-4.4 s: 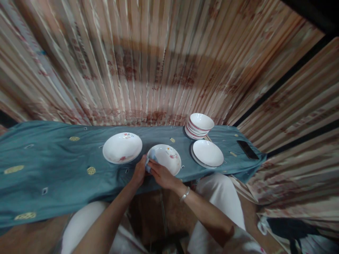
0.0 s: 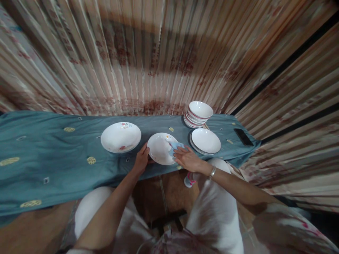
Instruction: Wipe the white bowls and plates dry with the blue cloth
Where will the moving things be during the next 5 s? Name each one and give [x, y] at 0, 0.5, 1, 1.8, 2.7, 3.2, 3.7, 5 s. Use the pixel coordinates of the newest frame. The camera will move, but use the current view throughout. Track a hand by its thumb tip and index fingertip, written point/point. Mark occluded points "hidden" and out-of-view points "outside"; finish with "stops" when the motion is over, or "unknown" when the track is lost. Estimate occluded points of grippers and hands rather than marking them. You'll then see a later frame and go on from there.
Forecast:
blue cloth: [175, 147] [172, 136] [162, 131] [180, 152] [152, 161] [150, 153] [166, 146] [190, 160]
left hand: [150, 148]/[150, 141] [150, 147]/[150, 141] [150, 147]/[149, 142] [150, 147]/[149, 141] [148, 145]/[150, 143] [144, 142]/[151, 146] [150, 147]/[150, 141] [164, 161]/[167, 163]
right hand: [174, 160]/[172, 157] [171, 149]/[168, 143] [163, 143]/[157, 137] [185, 159]/[177, 151] [153, 160]/[152, 162] [144, 146]/[147, 147] [167, 148]/[164, 145] [193, 157]/[193, 161]

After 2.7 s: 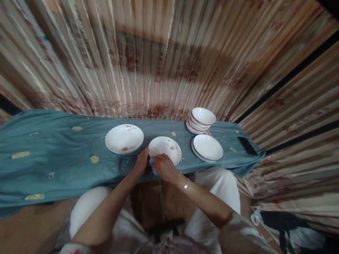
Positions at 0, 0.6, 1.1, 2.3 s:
blue cloth: [153, 164] [151, 155] [168, 150] [191, 165]
left hand: [150, 148]/[152, 146] [147, 144]/[153, 149] [152, 150]/[152, 144] [165, 165]/[168, 167]
right hand: [154, 163]/[153, 165] [146, 148]/[149, 149] [169, 152]/[166, 149] [194, 163]/[194, 166]

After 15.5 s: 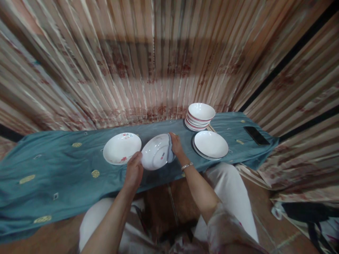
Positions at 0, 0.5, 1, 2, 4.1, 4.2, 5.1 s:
white floral shallow bowl: [157, 152] [159, 152] [163, 150] [165, 153] [160, 151] [160, 151] [155, 150]
blue cloth: [171, 150] [171, 159] [178, 150] [158, 143] [174, 153] [174, 153] [166, 142]
right hand: [169, 136]/[165, 136] [172, 138]/[167, 143] [179, 131]/[181, 139] [154, 138]/[158, 142] [176, 138]/[171, 137] [176, 137]/[170, 138] [162, 149]/[170, 140]

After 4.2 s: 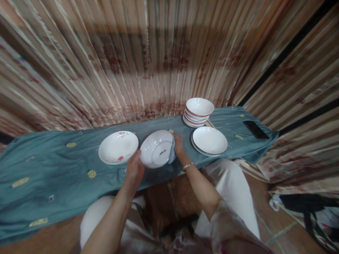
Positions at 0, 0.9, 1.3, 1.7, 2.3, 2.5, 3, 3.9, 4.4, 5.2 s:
blue cloth: [172, 150] [163, 140] [160, 147] [154, 144] [162, 142] [161, 144] [155, 153] [153, 140] [159, 140] [160, 151]
left hand: [140, 149]/[142, 152] [140, 147]/[142, 144] [139, 149]/[139, 150] [140, 149]/[140, 151] stops
right hand: [174, 134]/[168, 135] [159, 147]/[168, 137] [151, 160]/[156, 145] [144, 159]/[151, 141] [151, 154]/[159, 140] [151, 156]/[160, 143] [146, 171]/[155, 153] [147, 152]/[152, 137] [155, 145]/[160, 132] [157, 157]/[165, 146]

